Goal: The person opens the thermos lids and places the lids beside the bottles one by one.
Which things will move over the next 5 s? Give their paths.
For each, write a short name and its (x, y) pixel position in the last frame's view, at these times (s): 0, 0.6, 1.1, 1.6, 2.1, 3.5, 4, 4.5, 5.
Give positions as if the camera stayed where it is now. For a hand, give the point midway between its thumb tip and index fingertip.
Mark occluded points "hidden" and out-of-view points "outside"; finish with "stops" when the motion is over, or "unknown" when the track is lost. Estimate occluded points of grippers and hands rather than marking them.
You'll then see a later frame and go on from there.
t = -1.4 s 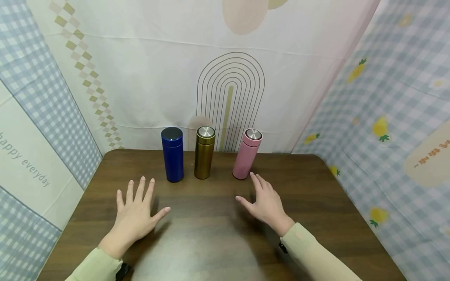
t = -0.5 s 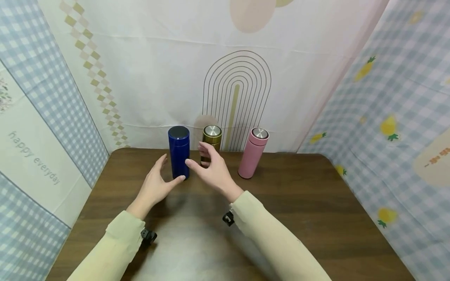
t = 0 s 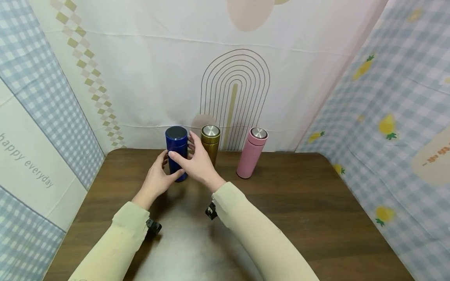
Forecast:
blue thermos body: (178, 162) (178, 166) (178, 182) (186, 188) (191, 193) (194, 203) (198, 197) (199, 199) (197, 201)
blue thermos lid: (176, 136) (176, 141) (185, 150) (212, 168) (223, 171) (227, 179) (226, 176) (228, 179) (226, 181)
left hand: (178, 159) (179, 161) (184, 173) (192, 186) (200, 188) (207, 200) (205, 194) (206, 197) (206, 199)
right hand: (183, 141) (180, 145) (189, 152) (211, 166) (218, 168) (221, 174) (220, 171) (222, 174) (221, 178)

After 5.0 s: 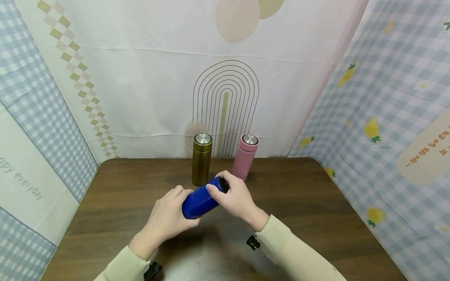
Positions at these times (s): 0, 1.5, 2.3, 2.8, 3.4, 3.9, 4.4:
blue thermos body: (190, 208) (182, 205) (178, 203) (178, 203) (184, 204) (181, 203) (180, 204)

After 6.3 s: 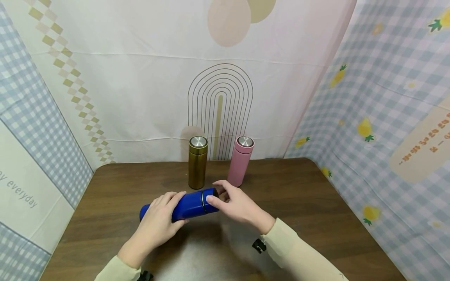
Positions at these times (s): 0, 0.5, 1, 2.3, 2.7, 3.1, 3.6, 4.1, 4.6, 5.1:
blue thermos body: (174, 208) (173, 208) (170, 209) (159, 177) (157, 175) (158, 172) stops
blue thermos lid: (210, 199) (210, 199) (211, 198) (191, 201) (183, 205) (178, 205) stops
left hand: (189, 206) (188, 207) (184, 206) (161, 169) (160, 170) (160, 168) (158, 167) (155, 174) (163, 179) (174, 178)
right hand: (212, 191) (209, 200) (210, 199) (189, 199) (184, 205) (179, 206) (178, 207) (186, 199) (203, 191) (212, 181)

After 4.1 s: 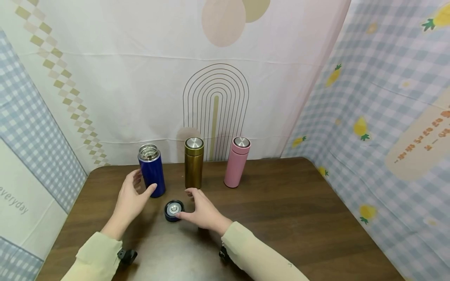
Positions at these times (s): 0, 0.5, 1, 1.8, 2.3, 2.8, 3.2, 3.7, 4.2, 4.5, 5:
gold thermos body: (193, 171) (193, 171) (193, 171) (193, 171) (194, 170) (195, 174) (196, 179) (192, 180) (187, 191) (185, 195) (184, 200)
gold thermos lid with silver top: (194, 146) (194, 146) (194, 146) (194, 146) (194, 145) (198, 153) (202, 158) (206, 159) (210, 167) (212, 173) (214, 181)
left hand: (150, 176) (159, 181) (170, 180) (185, 172) (191, 167) (192, 171) (196, 176) (198, 176) (199, 186) (196, 189) (195, 193)
right hand: (183, 202) (200, 193) (209, 182) (204, 154) (201, 147) (197, 155) (202, 160) (204, 163) (208, 172) (211, 176) (211, 179)

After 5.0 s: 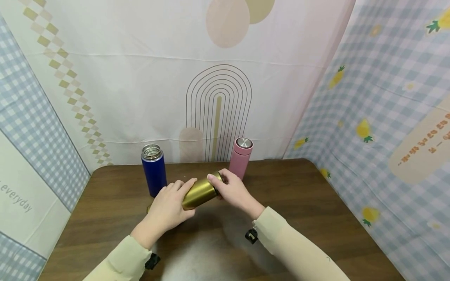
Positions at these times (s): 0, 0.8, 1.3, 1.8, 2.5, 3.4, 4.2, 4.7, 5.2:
gold thermos body: (186, 200) (188, 204) (186, 207) (183, 205) (176, 205) stops
gold thermos lid with silver top: (217, 182) (218, 185) (217, 185) (214, 183) (211, 191) (207, 192) (209, 194) stops
left hand: (198, 194) (201, 201) (202, 205) (199, 203) (189, 201) stops
right hand: (213, 179) (214, 182) (211, 183) (209, 181) (212, 187) (209, 192) (211, 190) (208, 194) (211, 190)

